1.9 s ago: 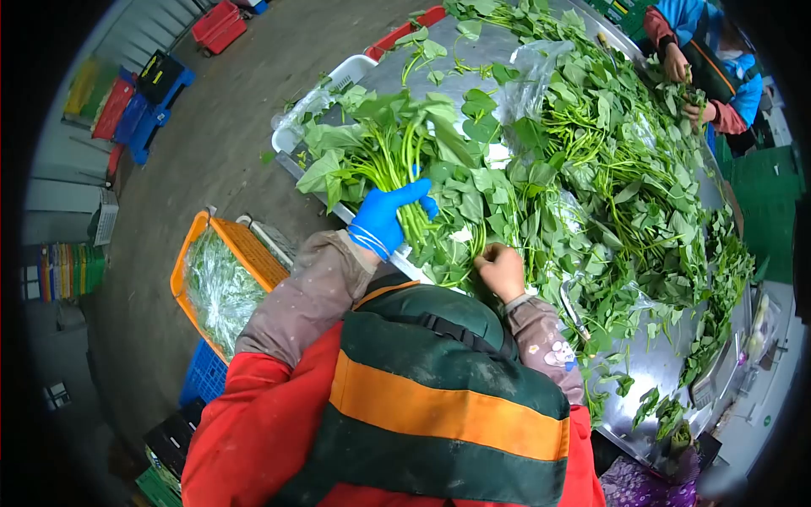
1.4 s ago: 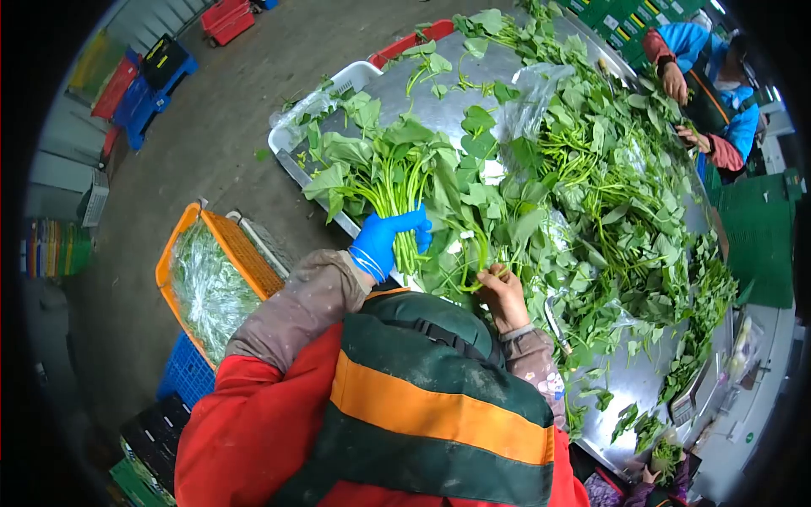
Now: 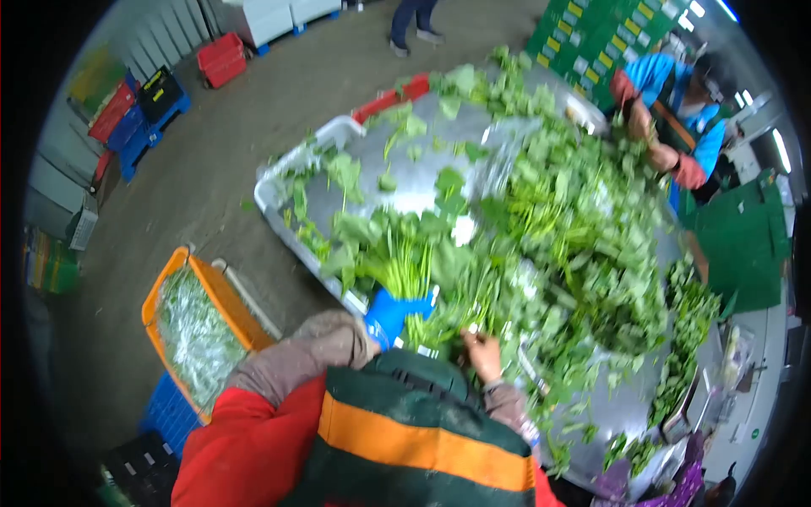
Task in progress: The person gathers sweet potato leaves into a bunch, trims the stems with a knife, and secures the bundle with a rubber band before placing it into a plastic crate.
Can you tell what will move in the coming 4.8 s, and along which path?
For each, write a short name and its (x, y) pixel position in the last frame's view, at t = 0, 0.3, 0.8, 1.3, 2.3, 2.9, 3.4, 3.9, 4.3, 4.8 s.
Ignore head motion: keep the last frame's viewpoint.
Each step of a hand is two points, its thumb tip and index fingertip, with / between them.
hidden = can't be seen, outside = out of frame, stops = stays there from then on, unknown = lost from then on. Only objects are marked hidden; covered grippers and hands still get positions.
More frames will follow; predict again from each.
bunch of sweet potato leaves: (399, 262) (428, 259) (417, 253) (408, 232) (410, 255) (428, 274) (443, 268) (431, 249) (404, 235) (440, 275)
left hand: (431, 302)/(431, 290) (450, 323)/(449, 297) (438, 295)/(442, 280) (420, 270)/(425, 255) (434, 286)/(438, 271) (460, 311)/(464, 304) (460, 320)/(465, 306) (458, 298)/(457, 277) (435, 276)/(431, 259) (448, 328)/(446, 307)
right hand: (462, 332)/(464, 342) (458, 310)/(459, 318) (454, 302)/(456, 291) (494, 324)/(501, 308) (563, 333)/(556, 329) (472, 339)/(468, 330) (439, 356)/(434, 345) (487, 296)/(486, 288) (547, 328)/(531, 303) (418, 345)/(421, 325)

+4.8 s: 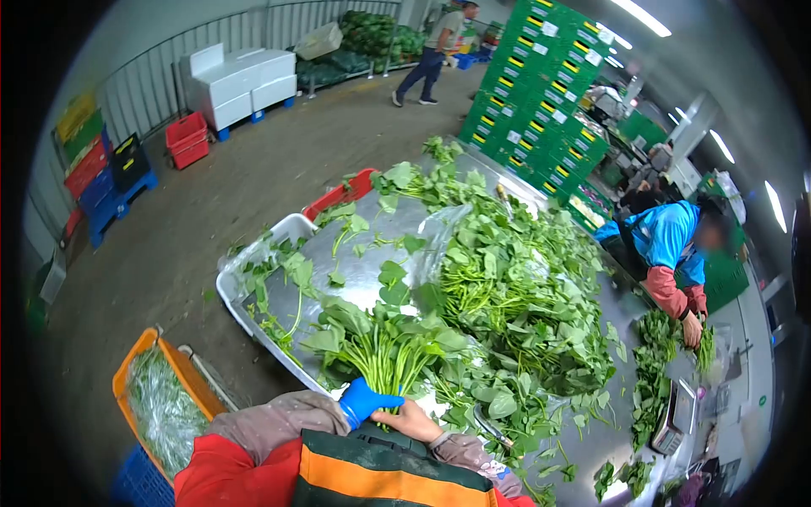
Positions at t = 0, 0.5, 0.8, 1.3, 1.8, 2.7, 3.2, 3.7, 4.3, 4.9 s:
bunch of sweet potato leaves: (387, 355) (415, 350) (373, 353) (379, 397) (390, 392) (369, 395) (354, 340) (424, 346) (637, 418) (626, 428)
knife with wooden handle: (494, 431) (494, 431) (494, 431) (494, 431) (494, 431) (431, 379) hidden hidden (478, 403) (478, 403)
left hand: (399, 398)/(396, 381) (394, 405)/(394, 407) (417, 419)/(463, 403) (406, 387)/(403, 383) (408, 380)/(405, 375) (405, 389)/(399, 391) (436, 353)/(429, 345) (466, 413)/(507, 412) (472, 460)/(481, 447) (633, 460)/(645, 448)
right hand: (374, 414)/(376, 398) (396, 396)/(396, 398) (404, 420)/(401, 420) (495, 407)/(494, 406) (510, 442)/(512, 434) (429, 385)/(430, 376) (433, 399)/(440, 366) (448, 407)/(461, 392) (604, 451)/(617, 449) (526, 419)/(535, 405)

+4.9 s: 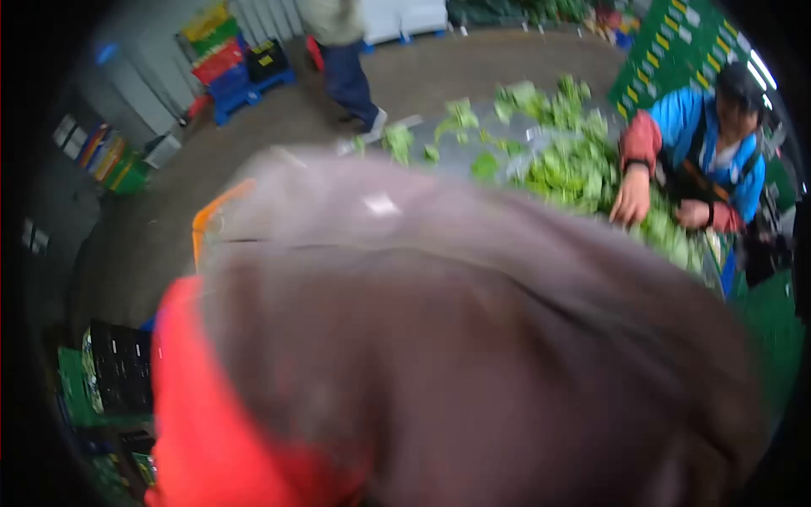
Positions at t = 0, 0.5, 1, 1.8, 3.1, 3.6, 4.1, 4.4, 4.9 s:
knife with wooden handle: (510, 299) (510, 299) (489, 283) hidden (516, 386) stops
large handful of sweet potato leaves: hidden (616, 290) (616, 290) (616, 290) (616, 290) (616, 290) (616, 268) (612, 281) (650, 345)
loose leaf scraps: (427, 241) (427, 241) (427, 241) (447, 253) (406, 144) (387, 156) stops
left hand: (646, 432)/(670, 425) (501, 452)/(553, 437) (341, 326)/(341, 306) (451, 341)/(466, 343) (430, 165)/(446, 158) (421, 220)/(427, 230) (407, 229)/(406, 228) (408, 231)/(407, 229) (534, 260)/(567, 218)
right hand: (556, 368)/(572, 358) (570, 381)/(584, 372) (490, 309)/(492, 300) (528, 342)/(545, 335) (497, 269)/(504, 263) (540, 237)/(564, 222) (595, 279)/(610, 255) (616, 295)/(638, 278) (657, 354)/(674, 361)

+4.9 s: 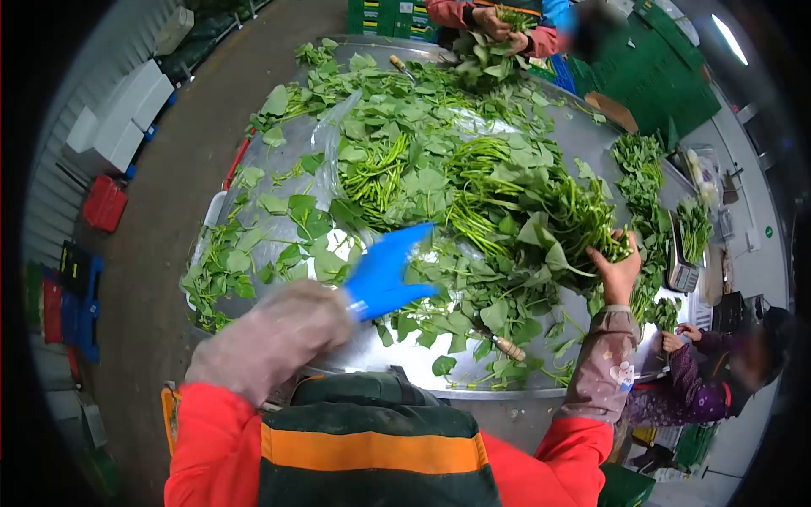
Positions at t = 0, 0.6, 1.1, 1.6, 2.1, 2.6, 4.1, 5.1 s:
large handful of sweet potato leaves: (573, 228) (558, 193) (665, 293) (434, 331) (206, 298) (235, 294) stops
left hand: (432, 289)/(426, 226) (545, 217)/(551, 176) (508, 232)/(513, 194) (305, 303)/(301, 284) (236, 388)/(229, 377) (276, 321)/(276, 330) (327, 362)/(319, 342) (254, 357)/(279, 349)
right hand: (592, 248)/(611, 241) (554, 237)/(575, 201) (702, 355)/(701, 335) (534, 347)/(506, 261) (254, 352)/(239, 352) (305, 326)/(322, 325) (360, 290)/(364, 293) (314, 331)/(324, 334)

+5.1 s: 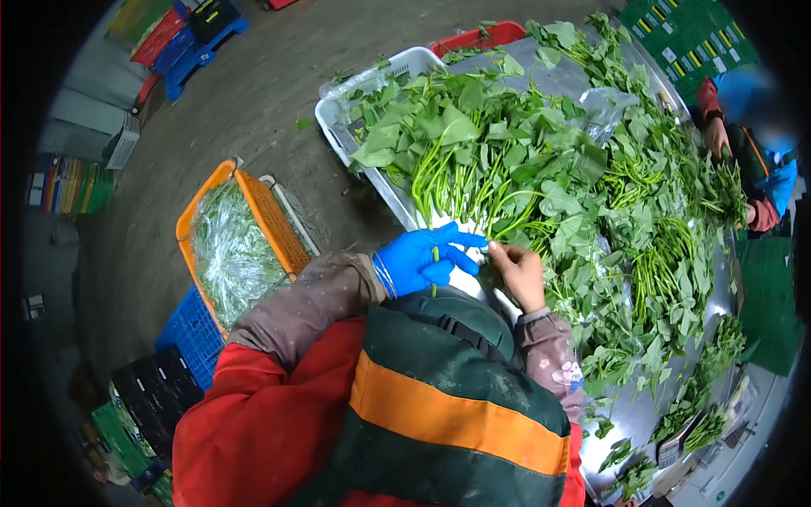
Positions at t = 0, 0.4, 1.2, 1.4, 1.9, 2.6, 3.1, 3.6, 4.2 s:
small bunch of sweet potato stems: (437, 209) (446, 190) (460, 161) (479, 161) (473, 159) (489, 167) (424, 104) (397, 150) (457, 191)
left hand: (449, 225)/(475, 238) (478, 222)/(493, 212) (505, 230)/(514, 222) (513, 229)/(517, 227) (462, 217)/(463, 226) (521, 226)/(523, 240) (438, 136)/(468, 134) (452, 185)/(462, 174) (486, 240)/(497, 238)
right hand: (501, 248)/(501, 256) (498, 250)/(507, 256) (515, 251)/(505, 254) (520, 248)/(512, 252) (597, 243)/(582, 238) (503, 268)/(495, 269) (536, 226)/(541, 208) (585, 225)/(583, 211) (510, 218)/(508, 221)

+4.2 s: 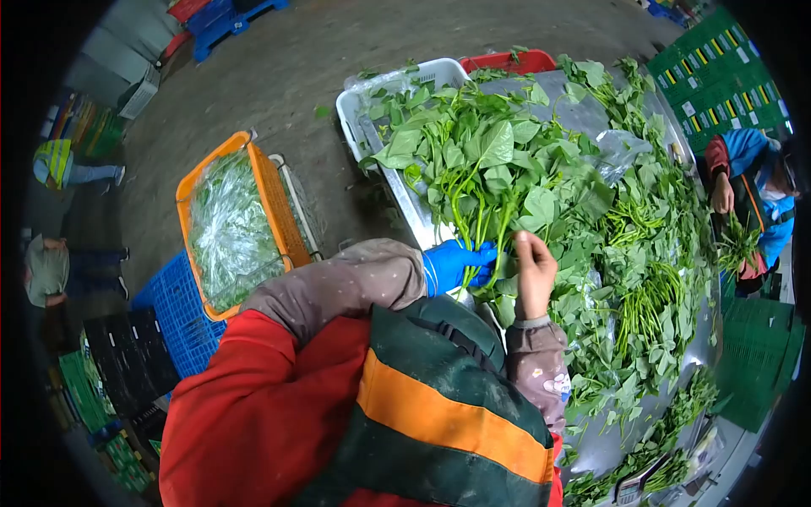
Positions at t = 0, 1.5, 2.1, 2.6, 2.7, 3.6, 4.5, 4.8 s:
small bunch of sweet potato stems: (471, 203) (469, 205) (422, 155) (408, 183) (414, 178) (485, 203) (435, 157) (430, 184)
left hand: (491, 254)/(501, 253) (488, 255)/(492, 263) (439, 205)/(454, 213) (424, 239)/(441, 241) (436, 235)/(453, 231) (510, 272)/(510, 272) (459, 231)/(474, 224) (460, 255)/(474, 252)
right hand: (518, 237)/(515, 239) (507, 251)/(502, 249) (591, 274)/(582, 268) (510, 234)/(497, 239) (550, 260)/(534, 260) (521, 265)/(516, 259) (510, 247)/(528, 248) (569, 270)/(573, 254)

